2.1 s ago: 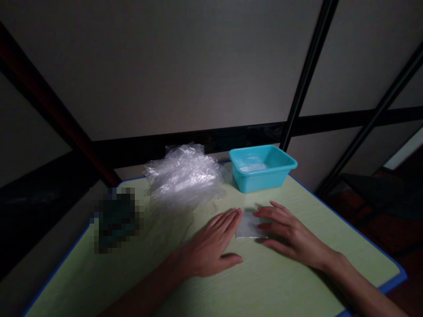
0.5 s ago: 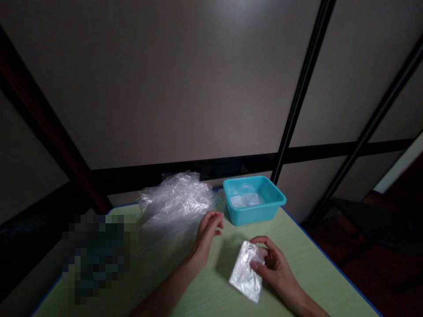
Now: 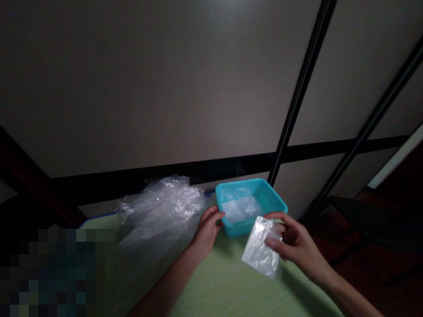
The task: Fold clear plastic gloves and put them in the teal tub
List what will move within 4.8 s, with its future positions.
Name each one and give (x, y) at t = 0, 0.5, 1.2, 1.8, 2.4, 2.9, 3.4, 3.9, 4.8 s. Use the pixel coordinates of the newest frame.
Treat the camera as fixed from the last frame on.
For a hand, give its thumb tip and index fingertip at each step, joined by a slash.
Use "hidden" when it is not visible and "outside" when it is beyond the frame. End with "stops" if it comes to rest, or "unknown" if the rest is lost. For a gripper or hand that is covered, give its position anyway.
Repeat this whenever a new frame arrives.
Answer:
folded clear plastic glove: (263, 247) (258, 220) (241, 226) (244, 221) (242, 222) (238, 218) stops
teal plastic tub: (251, 207) (260, 224) (261, 226) (262, 227) (262, 224) (259, 219) (251, 215) (249, 215) (250, 209)
left hand: (225, 214)/(220, 217) (223, 237)/(221, 235) (226, 241)/(226, 238) (228, 242)/(231, 235) (228, 239)/(227, 236) (227, 232)/(225, 232) (226, 225)/(224, 227) (224, 221)/(223, 221) (191, 285)/(190, 291)
right hand: (266, 242)/(264, 223) (258, 213)/(257, 202) (246, 229)/(239, 216) (249, 245)/(238, 233) (251, 241)/(238, 228) (259, 234)/(248, 222) (263, 240)/(260, 237) (261, 229)/(259, 231) (184, 247)/(183, 232)

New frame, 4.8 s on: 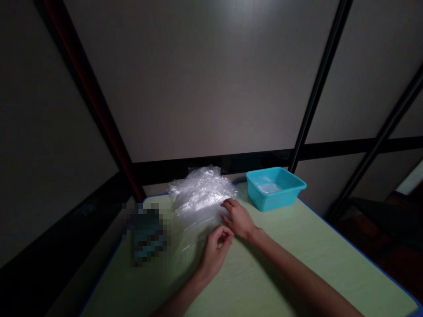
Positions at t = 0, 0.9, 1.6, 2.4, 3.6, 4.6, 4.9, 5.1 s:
clear plastic glove: hidden (213, 198) (297, 198) (242, 251) (257, 261) (255, 264) (255, 262) (255, 260)
left hand: (234, 237)/(233, 241) (229, 235)/(230, 239) (231, 234)/(231, 231) (224, 233)/(227, 218) (219, 244)/(232, 228) (237, 255)/(240, 232) (236, 256)/(241, 233) (240, 264)/(253, 248)
right hand: (222, 216)/(220, 207) (222, 194)/(212, 194) (290, 195)/(272, 183) (234, 252)/(234, 223) (254, 237)/(252, 239) (266, 238)/(259, 236) (276, 236)/(270, 237) (277, 230)/(270, 234)

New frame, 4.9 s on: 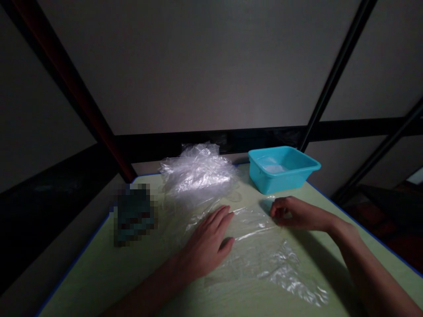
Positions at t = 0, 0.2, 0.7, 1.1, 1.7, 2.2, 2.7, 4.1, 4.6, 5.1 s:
clear plastic glove: (254, 247) (254, 246) (257, 244) (256, 244) (255, 241) (250, 232) (245, 229) (248, 239) (248, 239) (248, 247)
left hand: (232, 240)/(239, 216) (237, 249)/(252, 233) (238, 254)/(250, 238) (238, 253)/(248, 238) (244, 267)/(257, 258) (240, 258)/(253, 241) (241, 252)/(246, 232) (257, 292)/(282, 284) (257, 287)/(276, 267) (205, 203)/(202, 189)
right hand: (280, 220)/(273, 221) (281, 214)/(273, 217) (285, 241)/(298, 247) (301, 268)/(295, 253) (300, 284)/(293, 286) (281, 239)/(282, 237) (270, 217)/(270, 216) (265, 220)/(259, 214) (263, 219)/(263, 222) (257, 218)/(251, 218)

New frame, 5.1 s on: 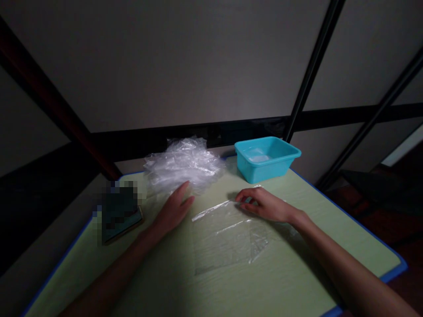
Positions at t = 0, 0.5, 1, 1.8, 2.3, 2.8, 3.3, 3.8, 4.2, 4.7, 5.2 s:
clear plastic glove: (235, 232) (236, 232) (257, 248) (253, 255) (253, 257) (256, 258) (256, 257) (251, 257) (256, 255) (255, 256) (251, 252)
left hand: (193, 196)/(190, 183) (217, 226)/(227, 223) (252, 292)/(270, 272) (233, 278)/(241, 228) (235, 287)/(244, 224) (226, 223)/(236, 220) (225, 218)/(231, 217) (229, 226)/(235, 227) (229, 228)/(236, 229) stops
right hand: (243, 206)/(237, 206) (254, 197)/(246, 195) (247, 208)/(232, 210) (240, 205)/(233, 201) (241, 203)/(230, 197) (253, 197)/(246, 199) (284, 241)/(282, 249) (297, 284)/(289, 288) (294, 265)/(279, 258) (288, 260)/(273, 255) (283, 285)/(257, 272)

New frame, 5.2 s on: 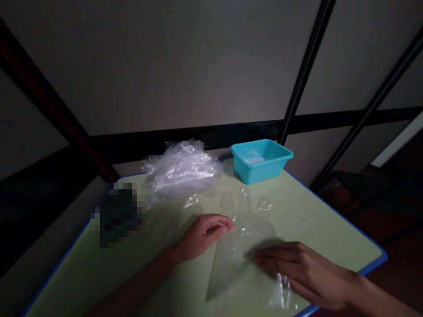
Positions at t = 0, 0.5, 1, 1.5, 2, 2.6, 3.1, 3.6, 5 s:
clear plastic glove: (247, 249) (246, 217) (249, 219) (245, 213) (247, 214) (249, 216) (248, 216) (247, 216) (253, 235)
left hand: (228, 228)/(233, 229) (231, 235)/(232, 236) (229, 225)/(229, 231) (227, 216)/(222, 205) (225, 221)/(213, 195) (224, 215)/(214, 194) (226, 199)/(224, 187) (234, 228)/(235, 203) (241, 195)/(234, 201)
right hand: (276, 278)/(252, 267) (272, 216)/(261, 222) (276, 240)/(277, 249) (267, 218)/(267, 210) (279, 225)/(280, 207) (280, 225)/(279, 207) (279, 224)/(273, 209) (262, 251)/(255, 211) (288, 223)/(288, 222)

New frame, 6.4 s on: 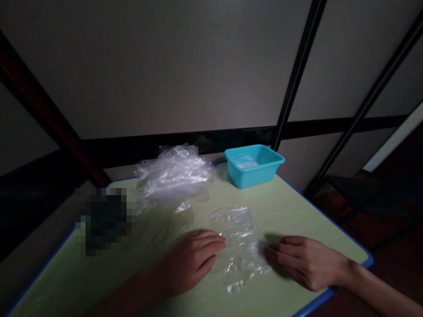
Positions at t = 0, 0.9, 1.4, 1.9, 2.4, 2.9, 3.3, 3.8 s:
clear plastic glove: (241, 247) (235, 230) (233, 220) (231, 220) (233, 235) (231, 230) (231, 218) (227, 219)
left hand: (214, 257)/(231, 250) (210, 244)/(216, 224) (212, 224)/(208, 204) (207, 218)/(205, 200) (224, 254)/(230, 237) (218, 258)/(232, 240) (219, 227)/(216, 207) (218, 227)/(214, 204)
right hand: (282, 267)/(273, 268) (261, 228)/(259, 230) (257, 217)/(254, 207) (253, 224)/(250, 224) (256, 250)/(256, 252) (254, 239)/(249, 243) (237, 203)/(237, 208) (231, 233)/(221, 211)

